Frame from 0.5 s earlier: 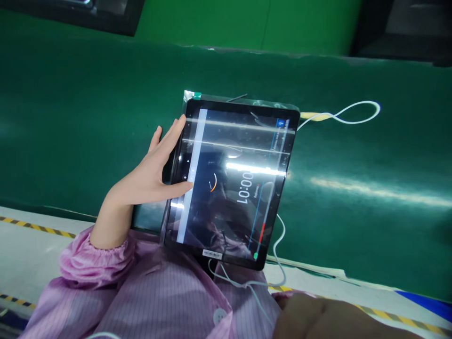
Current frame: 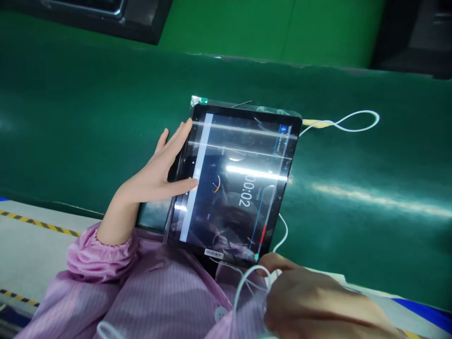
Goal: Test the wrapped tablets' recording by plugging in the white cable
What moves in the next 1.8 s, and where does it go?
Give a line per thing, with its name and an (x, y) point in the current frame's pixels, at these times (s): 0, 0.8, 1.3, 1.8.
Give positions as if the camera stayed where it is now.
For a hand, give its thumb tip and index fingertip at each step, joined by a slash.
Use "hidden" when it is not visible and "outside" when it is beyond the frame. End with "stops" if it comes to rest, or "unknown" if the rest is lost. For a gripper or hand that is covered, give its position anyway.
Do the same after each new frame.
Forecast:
white earphone cable with yellow plug: hidden (324, 235) (311, 225) (308, 224)
film-wrapped black tablet with white label: (234, 186) (280, 204) (253, 205) (251, 208)
left hand: (199, 185)/(197, 119) (207, 203)/(209, 161) (204, 241)/(197, 187) (207, 241)/(197, 188)

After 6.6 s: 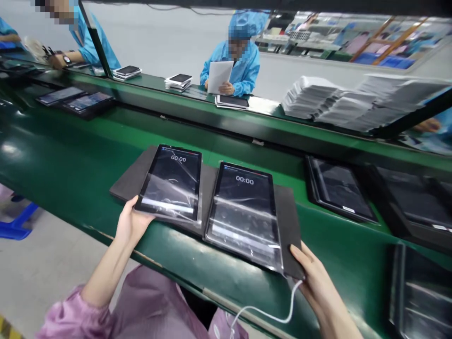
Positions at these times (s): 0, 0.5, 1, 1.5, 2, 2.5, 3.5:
white earphone cable with yellow plug: (272, 317) (248, 322) (210, 329) (220, 263) (220, 252) (219, 250) (215, 250)
black foam tray: (207, 201) (209, 237) stops
film-wrapped black tablet: (172, 184) (172, 219) stops
film-wrapped black tablet: (245, 215) (250, 252) stops
left hand: (141, 197)/(149, 191) (135, 262)/(140, 273) (132, 255)/(133, 266) (119, 211)/(122, 214) (156, 190)/(158, 181) (157, 191)/(159, 181) (154, 198)/(155, 188)

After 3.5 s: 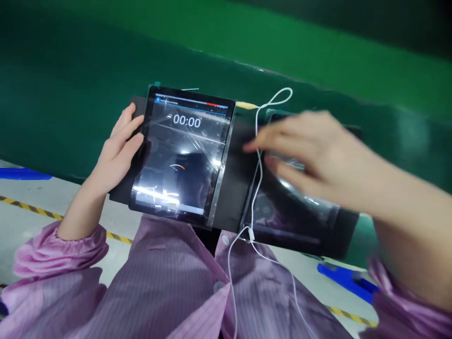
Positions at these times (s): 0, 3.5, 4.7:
white earphone cable with yellow plug: (254, 202) (218, 192) (208, 186)
left hand: (144, 134)/(143, 116) (166, 203)/(144, 167) (149, 204)/(111, 175)
right hand: (263, 156)/(241, 152) (249, 244)/(230, 234) (232, 105)/(226, 117)

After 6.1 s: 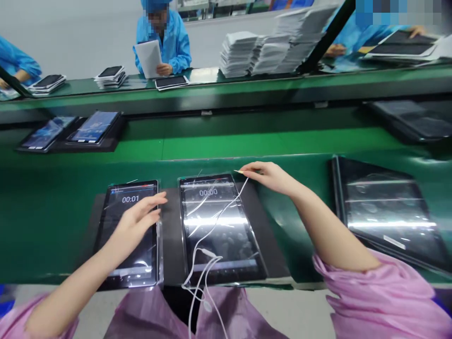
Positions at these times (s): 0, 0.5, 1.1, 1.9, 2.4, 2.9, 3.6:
white earphone cable with yellow plug: (201, 240) (208, 237) (207, 240) (199, 227) (217, 235) (212, 230) (262, 249)
left hand: (158, 214)/(163, 203) (181, 203)/(185, 189) (179, 211)/(185, 185) (174, 214)/(184, 185) (175, 212)/(181, 182) (194, 239)/(201, 219) (210, 289)/(218, 281)
right hand: (241, 172)/(240, 175) (242, 171)/(237, 176) (239, 174)/(236, 176) (228, 168)/(228, 177) (253, 191)/(253, 182) (253, 214)/(240, 208) (326, 328)/(311, 318)

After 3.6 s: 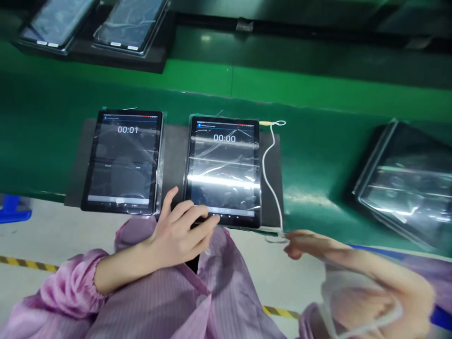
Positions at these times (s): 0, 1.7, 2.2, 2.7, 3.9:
white earphone cable with yellow plug: (274, 196) hidden hidden (254, 190) (263, 193)
left hand: (206, 224)/(215, 218) (205, 214)/(222, 203) (206, 217)/(224, 205) (213, 224)/(230, 213) unknown

